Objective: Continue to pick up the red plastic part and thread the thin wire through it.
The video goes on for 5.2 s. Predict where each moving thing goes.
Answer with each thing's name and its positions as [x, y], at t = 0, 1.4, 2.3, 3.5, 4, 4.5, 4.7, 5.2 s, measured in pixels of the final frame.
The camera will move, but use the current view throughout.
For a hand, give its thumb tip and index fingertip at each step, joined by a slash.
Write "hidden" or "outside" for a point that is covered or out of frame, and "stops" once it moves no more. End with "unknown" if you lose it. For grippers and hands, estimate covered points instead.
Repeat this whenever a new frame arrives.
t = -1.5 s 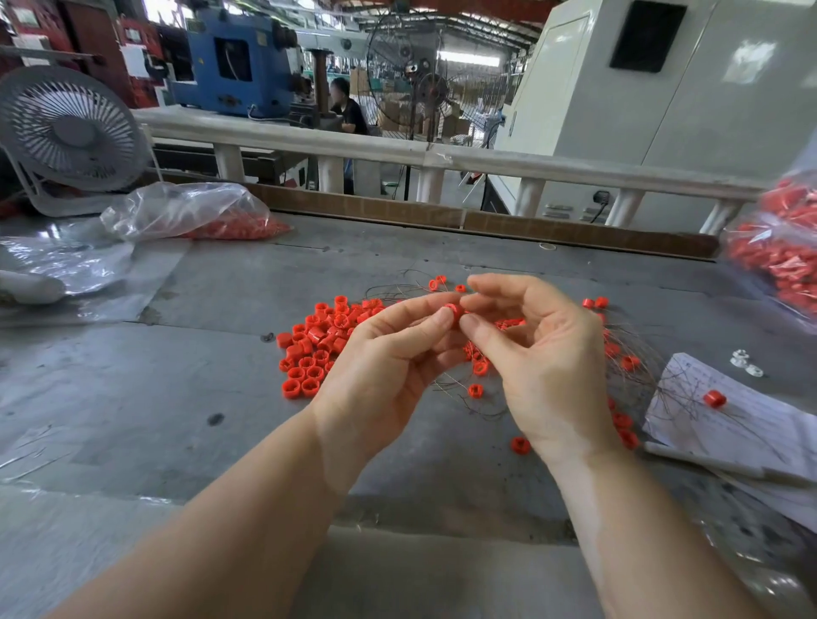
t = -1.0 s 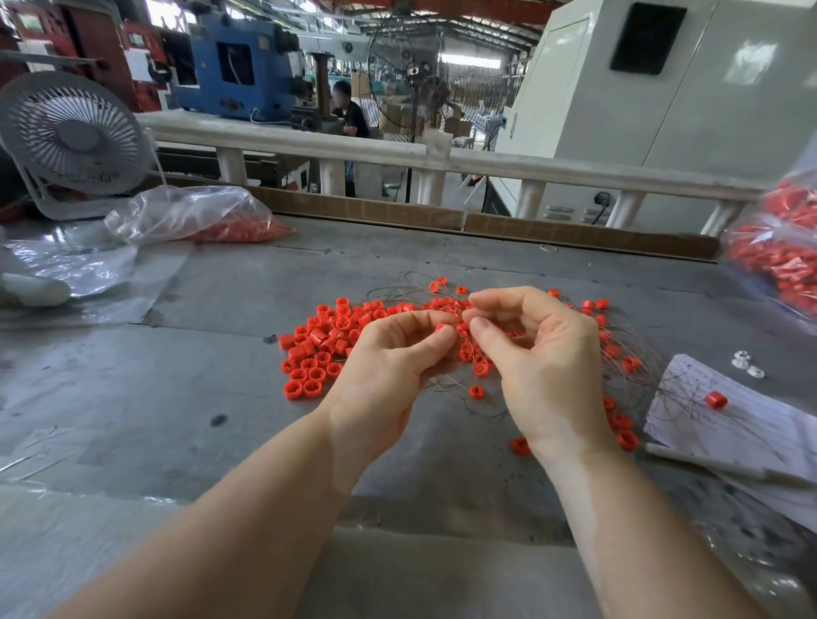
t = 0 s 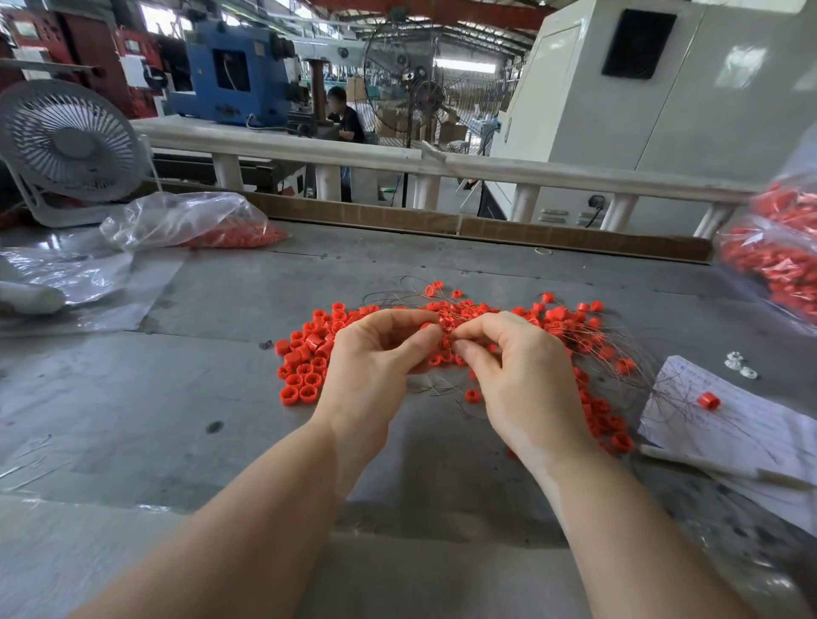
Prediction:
red plastic cap: [444, 333] [423, 334] [433, 325] [440, 306] [448, 312] [438, 336] [427, 342] [424, 328]
thin metal wire: [451, 334] [509, 326] [480, 309] [475, 325] [452, 330] [443, 324] [445, 327] [479, 324]
left hand: [438, 328]/[442, 318] [417, 333]/[429, 322] [452, 339]/[456, 307] [450, 328]/[462, 317] [452, 332]/[453, 330] [434, 321]/[446, 315] [414, 308]/[427, 310] [414, 322]/[424, 316]
right hand: [455, 337]/[448, 334] [615, 319]/[599, 294] [515, 308]/[509, 288] [492, 336]/[476, 324] [441, 339]/[437, 325] [444, 346]/[437, 350] [458, 346]/[454, 353] [518, 322]/[510, 332]

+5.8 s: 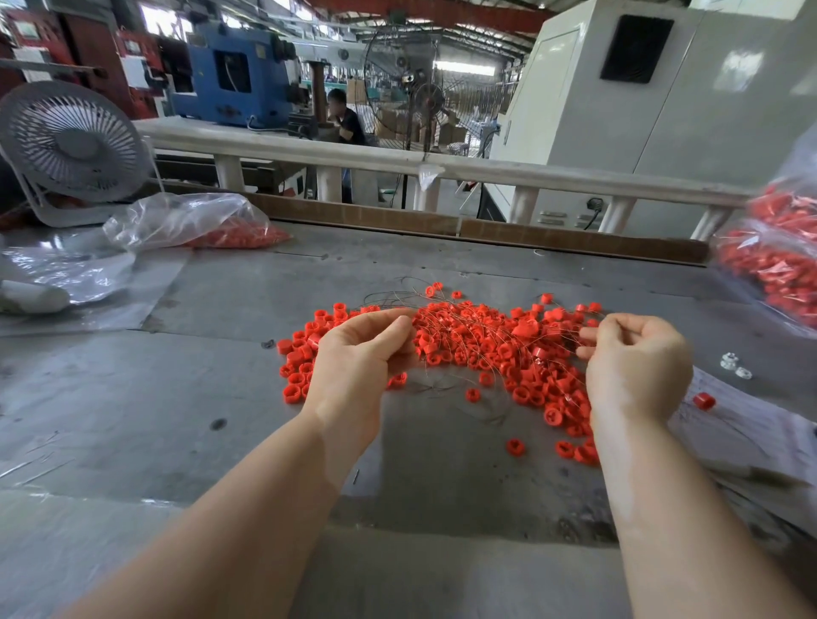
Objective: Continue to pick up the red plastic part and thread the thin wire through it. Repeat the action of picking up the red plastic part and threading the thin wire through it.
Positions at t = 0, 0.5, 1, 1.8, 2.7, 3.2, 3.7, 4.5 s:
red plastic cap: hidden hidden hidden hidden hidden hidden [439, 364] [439, 336]
thin metal wire: hidden hidden hidden hidden hidden [450, 389] [468, 365] [488, 333]
left hand: [406, 322]/[418, 316] [388, 341]/[397, 338] [401, 358]/[402, 352] [421, 357]/[425, 358] [391, 354]/[396, 337] [429, 364]/[419, 361] [439, 364]/[435, 357] [438, 338]/[442, 329]
right hand: [617, 319]/[603, 316] [589, 344]/[571, 320] [514, 357]/[484, 340] [495, 361]/[461, 343] [474, 353]/[437, 331] [475, 361]/[445, 347] [495, 316]/[488, 312] [537, 289]/[526, 266]

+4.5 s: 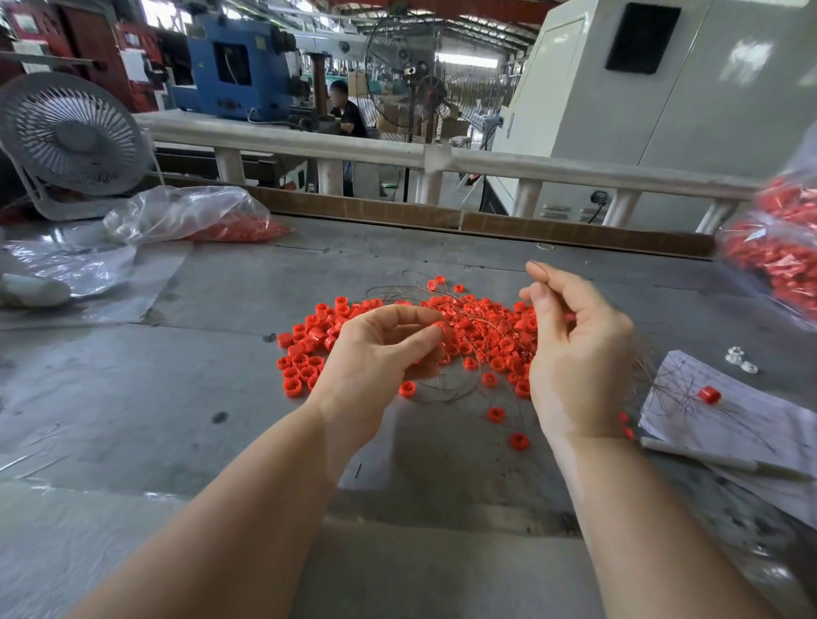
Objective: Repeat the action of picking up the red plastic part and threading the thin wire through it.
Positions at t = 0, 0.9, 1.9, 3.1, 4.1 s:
red plastic cap: [442, 329] [440, 314] [485, 350] [474, 359] [445, 312]
thin metal wire: [492, 325] [477, 306] [526, 363] [537, 342] [471, 310]
left hand: [441, 331]/[446, 322] [442, 328]/[451, 302] [479, 359]/[493, 346] [469, 361]/[478, 350] [447, 327]/[452, 308]
right hand: [542, 282]/[530, 258] [498, 299]/[481, 293] [531, 286]/[537, 275] [626, 292]/[624, 278] [490, 312]/[479, 305]

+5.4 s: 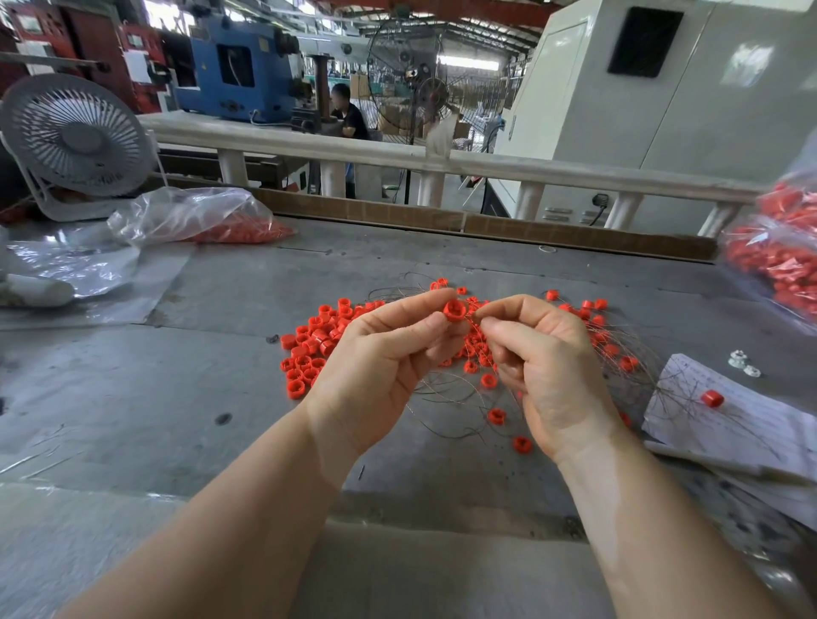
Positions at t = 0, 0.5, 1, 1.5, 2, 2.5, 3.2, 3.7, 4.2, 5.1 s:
red plastic cap: [454, 310] [452, 310] [455, 309] [458, 310] [460, 313] [428, 297] [435, 315] [450, 318] [455, 320] [458, 320]
thin metal wire: [471, 318] [471, 317] [472, 316] [473, 324] [469, 336] [455, 348] [439, 386] [440, 393] [440, 396] [440, 400]
left hand: [446, 323]/[464, 297] [442, 319]/[463, 296] [443, 323]/[465, 296] [449, 326]/[469, 295] [451, 323]/[473, 297] [424, 309]/[439, 288] [427, 323]/[437, 307] [443, 327]/[457, 310] [448, 330]/[462, 312] [451, 330]/[467, 313]
right hand: [478, 323]/[472, 326] [478, 323]/[472, 321] [480, 320]/[469, 318] [469, 327]/[468, 327] [455, 343]/[462, 341] [475, 339]/[467, 341] [480, 370]/[477, 364] [474, 317]/[477, 312] [482, 315]/[487, 299] [468, 321]/[465, 309]

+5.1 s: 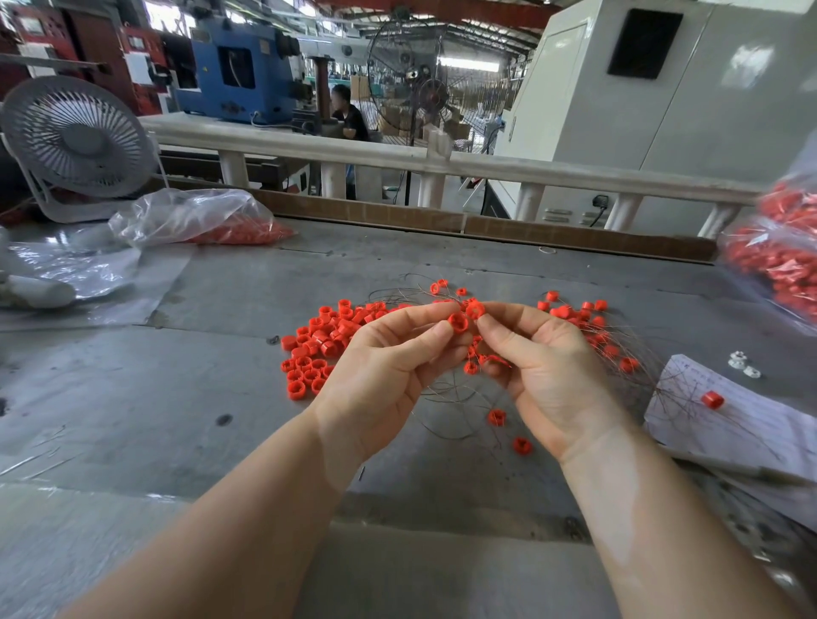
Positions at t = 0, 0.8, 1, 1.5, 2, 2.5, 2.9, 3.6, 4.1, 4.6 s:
left hand: [451, 332]/[467, 314] [445, 326]/[461, 307] [445, 326]/[461, 307] [441, 323]/[452, 305] [445, 321]/[459, 302] [441, 320]/[457, 297] [443, 323]/[458, 296] [441, 321]/[457, 297] [443, 322]/[458, 302] [447, 323]/[461, 303]
right hand: [469, 323]/[465, 311] [475, 308]/[475, 313] [470, 309]/[467, 312] [467, 311]/[467, 307] [471, 312]/[469, 312] [474, 308]/[468, 304] [477, 304]/[470, 302] [480, 297]/[475, 296] [474, 309]/[471, 312] [466, 313]/[465, 318]

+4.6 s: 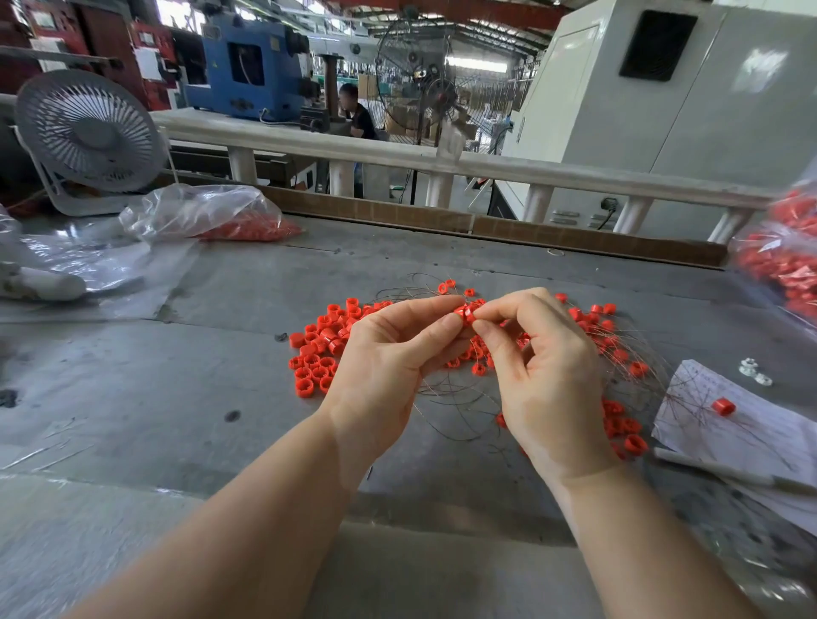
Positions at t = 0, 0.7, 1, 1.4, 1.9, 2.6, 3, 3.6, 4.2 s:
thin metal wire: [440, 405] [442, 411] [443, 410] [439, 410] [440, 410] [440, 411] [441, 412] [433, 419] [434, 421]
right hand: [479, 314]/[478, 318] [480, 319]/[476, 327] [481, 317]/[477, 322] [480, 317]/[474, 319] [480, 316]/[476, 318] [483, 314]/[477, 320] [482, 318]/[477, 323] [481, 318]/[473, 321] [477, 321]/[467, 299]

